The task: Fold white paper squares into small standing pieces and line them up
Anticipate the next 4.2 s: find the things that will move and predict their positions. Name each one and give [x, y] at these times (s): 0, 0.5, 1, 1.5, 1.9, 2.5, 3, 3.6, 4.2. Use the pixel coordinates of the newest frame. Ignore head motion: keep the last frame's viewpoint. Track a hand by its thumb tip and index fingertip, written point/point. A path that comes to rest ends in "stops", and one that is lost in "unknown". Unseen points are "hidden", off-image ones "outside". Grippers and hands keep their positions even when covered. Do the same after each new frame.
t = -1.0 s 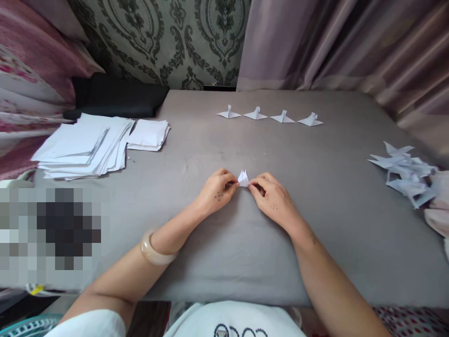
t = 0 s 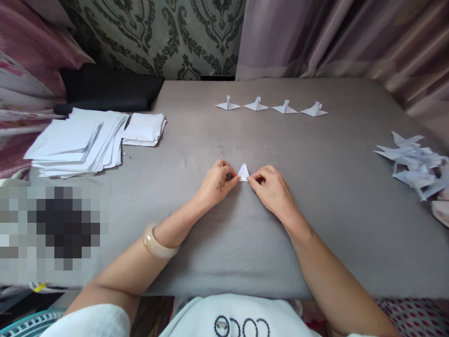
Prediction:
white folded paper piece: [243, 174] [245, 170] [244, 175] [244, 175] [244, 184] [243, 172] stops
left hand: [238, 178]/[237, 181] [240, 181]/[245, 181] [232, 188]/[239, 189] [229, 178]/[236, 174] [233, 187]/[241, 180] [239, 175]/[241, 175] [238, 168]/[238, 169] [236, 170]/[236, 171] [233, 171]/[237, 165]
right hand: [250, 178]/[251, 183] [252, 181]/[247, 180] [257, 190]/[248, 188] [253, 186]/[251, 177] [255, 191]/[246, 190] [248, 177]/[247, 171] [246, 169]/[245, 170] [249, 171]/[246, 170] [255, 172]/[247, 165]

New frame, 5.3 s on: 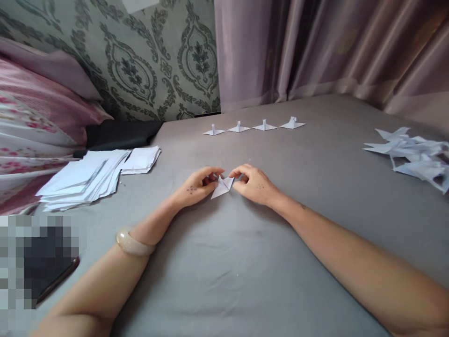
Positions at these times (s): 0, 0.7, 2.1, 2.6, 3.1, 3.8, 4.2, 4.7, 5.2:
left hand: [216, 183]/[224, 173] [202, 177]/[212, 168] [223, 185]/[223, 187] [222, 182]/[223, 188] [222, 182]/[224, 186] stops
right hand: [235, 185]/[230, 180] [227, 188]/[227, 189] [234, 185]/[226, 183] [229, 183]/[224, 184] [215, 175]/[224, 185] [217, 177]/[223, 184] [219, 177]/[226, 185] [220, 180]/[224, 184] [224, 181]/[227, 186]

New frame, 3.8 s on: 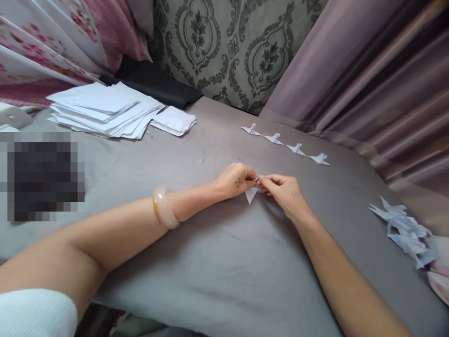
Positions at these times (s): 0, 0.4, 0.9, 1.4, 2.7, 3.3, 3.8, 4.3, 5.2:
white folded paper piece: [252, 191] [252, 191] [253, 191] [253, 191] [255, 192] [256, 190] [256, 190] [257, 190] [252, 179]
left hand: [257, 183]/[257, 187] [258, 183]/[258, 187] [259, 183]/[257, 188] [259, 183]/[258, 188] [262, 183]/[261, 190] [261, 182]/[258, 186] [261, 182]/[259, 187] [261, 183]/[260, 185] [243, 170]/[247, 172]
right hand: [259, 176]/[256, 184] [260, 177]/[260, 187] [260, 180]/[258, 185] [260, 182]/[261, 188] [262, 186]/[265, 191] [267, 185]/[264, 182] [265, 184]/[262, 186] [265, 186]/[263, 188] [265, 185]/[260, 185]

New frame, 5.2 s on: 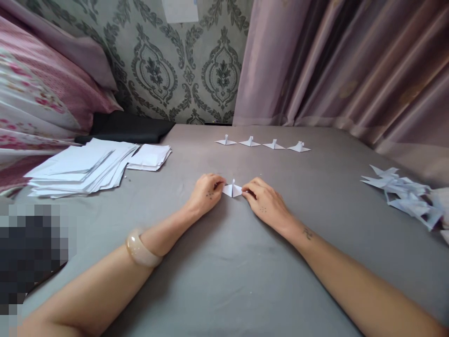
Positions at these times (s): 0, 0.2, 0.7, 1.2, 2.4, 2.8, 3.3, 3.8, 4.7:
white folded paper piece: [233, 190] [235, 194] [234, 198] [233, 199] [233, 199] [234, 198] [235, 197] [236, 197] [236, 194]
left hand: [222, 184]/[228, 184] [227, 190]/[230, 190] [233, 195]/[238, 190] [233, 193]/[235, 194] [235, 193]/[238, 193] [235, 193]/[238, 194] [236, 194]/[240, 196] [238, 192]/[239, 194] [233, 194]/[233, 193]
right hand: [246, 192]/[242, 193] [249, 194]/[243, 193] [240, 195]/[237, 197] [242, 194]/[238, 193] [235, 190]/[240, 195] [236, 193]/[242, 197] [241, 194]/[244, 197] [243, 191]/[246, 196] [244, 189]/[242, 192]

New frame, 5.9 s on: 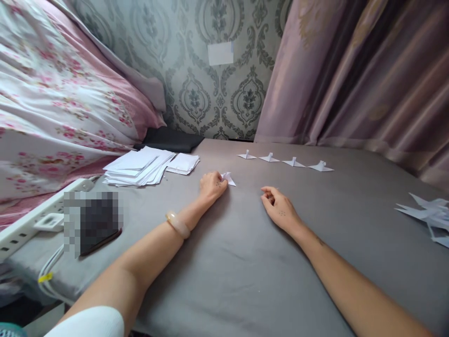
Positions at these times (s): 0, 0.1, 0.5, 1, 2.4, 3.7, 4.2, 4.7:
white folded paper piece: [228, 179] [227, 179] [224, 159] [228, 154] stops
white paper square: hidden hidden hidden hidden hidden [187, 158] [186, 141] [257, 199]
left hand: [224, 181]/[222, 182] [223, 179]/[222, 181] [222, 160]/[219, 162] [225, 156]/[222, 156] [198, 147]/[196, 148] [187, 161]/[183, 157] [180, 138]/[183, 140] [254, 188]/[254, 192]

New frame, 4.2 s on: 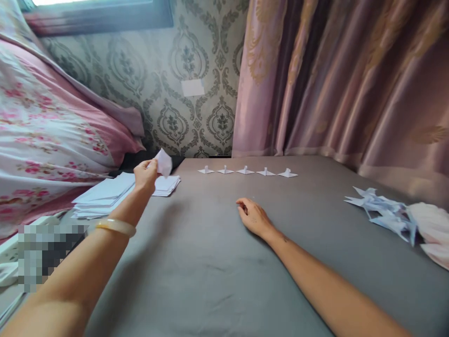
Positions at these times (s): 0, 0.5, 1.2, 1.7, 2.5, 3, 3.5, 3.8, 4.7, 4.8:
white paper square: [163, 163] [234, 209] [226, 214] [229, 218] [224, 215] [224, 215] [228, 213] [232, 213] stops
left hand: [158, 160]/[161, 162] [229, 199]/[231, 202] [221, 203]/[221, 206] [233, 226]/[225, 217] [216, 220]/[207, 221] [221, 232]/[226, 226] [226, 220]/[221, 220] [230, 221]/[229, 219] [224, 213]/[228, 213] [223, 215]/[229, 214]
right hand: [240, 208]/[235, 204] [240, 203]/[243, 201] [244, 221]/[231, 206] [238, 224]/[235, 225] [237, 213]/[243, 217] [240, 215]/[229, 216] [245, 216]/[233, 215] [246, 213]/[236, 208] [239, 212]/[238, 209] [240, 214]/[237, 211]

